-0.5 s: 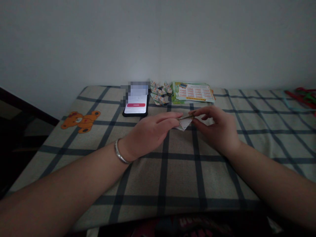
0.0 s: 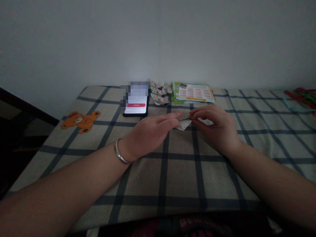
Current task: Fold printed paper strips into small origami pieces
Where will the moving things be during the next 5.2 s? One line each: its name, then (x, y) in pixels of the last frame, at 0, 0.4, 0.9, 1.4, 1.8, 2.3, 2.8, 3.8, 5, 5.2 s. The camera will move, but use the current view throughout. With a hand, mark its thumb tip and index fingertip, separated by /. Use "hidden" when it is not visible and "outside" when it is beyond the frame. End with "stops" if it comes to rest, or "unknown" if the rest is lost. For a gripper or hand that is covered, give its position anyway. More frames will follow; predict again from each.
folded printed origami paper: (185, 123) (184, 124) (183, 125) (177, 126) (173, 126) (174, 126) (178, 129) (178, 131) (180, 131) (180, 130)
left hand: (170, 127)/(178, 128) (170, 127)/(179, 128) (169, 126)/(179, 123) (174, 128)/(169, 129) (177, 131)/(173, 133) (176, 128)/(177, 127) (175, 127)/(176, 130) (179, 129)/(178, 132) (175, 129)/(175, 134) (175, 128)/(175, 133)
right hand: (192, 120)/(193, 121) (194, 120)/(201, 117) (190, 124)/(186, 122) (185, 128)/(185, 128) (184, 128)/(182, 129) (184, 129)/(185, 130) (185, 133)/(184, 132) (185, 132)/(184, 134) (189, 133)/(188, 134) (189, 133)/(188, 133)

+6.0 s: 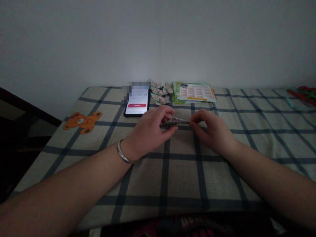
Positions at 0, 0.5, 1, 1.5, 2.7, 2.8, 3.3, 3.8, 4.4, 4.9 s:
folded printed origami paper: (176, 122) (183, 124) (186, 126) (183, 129) (183, 131) (183, 130) (184, 132) (183, 132) (183, 132) (183, 128)
left hand: (174, 126)/(174, 114) (172, 125)/(172, 126) (175, 127)/(177, 126) (178, 127)/(178, 129) (177, 132)/(180, 132) (176, 131)/(180, 131) (179, 134)/(180, 135) (178, 133)/(176, 135) (179, 135)/(176, 137) (179, 134)/(180, 134)
right hand: (191, 124)/(192, 125) (190, 126)/(189, 124) (191, 127)/(191, 127) (186, 132)/(187, 132) (187, 135)/(185, 136) (186, 135)/(186, 135) (186, 136)/(187, 136) (186, 138)/(185, 136) (187, 138)/(186, 138) (185, 137)/(185, 136)

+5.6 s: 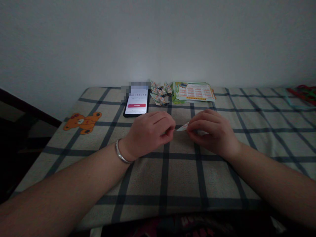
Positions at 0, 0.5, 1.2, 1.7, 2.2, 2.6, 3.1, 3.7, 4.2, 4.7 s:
folded printed origami paper: (185, 128) (183, 124) (176, 120) (179, 120) (180, 119) (173, 123) (176, 124) (177, 127) (177, 128) (177, 130)
left hand: (170, 128)/(171, 130) (172, 125)/(178, 122) (175, 125)/(176, 116) (173, 127)/(180, 114) (176, 130)/(182, 115) (176, 133)/(179, 109) (177, 131)/(180, 114) (174, 128)/(179, 112) (173, 130)/(180, 118) (172, 129)/(177, 121)
right hand: (189, 132)/(189, 132) (185, 129)/(185, 130) (182, 133)/(182, 133) (184, 126)/(182, 122) (184, 125)/(182, 124) (175, 127)/(174, 121) (175, 128)/(175, 122) (180, 127)/(181, 124) (183, 127)/(184, 126) (185, 128)/(187, 129)

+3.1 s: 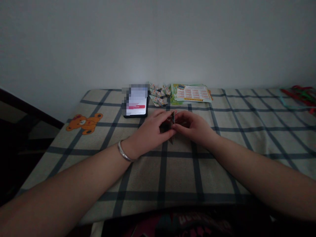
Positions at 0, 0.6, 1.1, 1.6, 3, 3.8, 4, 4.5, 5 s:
left hand: (174, 130)/(177, 114) (171, 128)/(176, 113) (171, 130)/(176, 118) (169, 129)/(174, 121) (166, 126)/(172, 123) (165, 127)/(170, 128) (168, 127)/(170, 129) (167, 131)/(170, 128) (163, 133)/(166, 132)
right hand: (172, 127)/(172, 122) (177, 126)/(178, 124) (180, 126)/(181, 126) (182, 128)/(184, 129) (181, 128)/(178, 131) (181, 131)/(177, 133) (183, 133)/(178, 134) (185, 132)/(178, 133) (185, 132)/(181, 133)

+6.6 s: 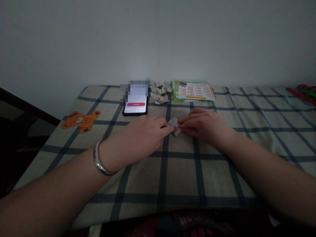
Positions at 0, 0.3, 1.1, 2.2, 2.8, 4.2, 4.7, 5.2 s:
left hand: (161, 137)/(173, 130) (164, 135)/(173, 131) (170, 126)/(173, 120) (167, 125)/(168, 121) (167, 127)/(169, 124) (166, 129)/(164, 131) (167, 133)/(169, 132) (167, 135)/(165, 135)
right hand: (182, 129)/(179, 128) (186, 129)/(182, 129) (181, 130)/(179, 124) (179, 127)/(179, 127) (179, 125)/(182, 126) (186, 132)/(175, 134) (187, 131)/(181, 134) (185, 132)/(184, 132)

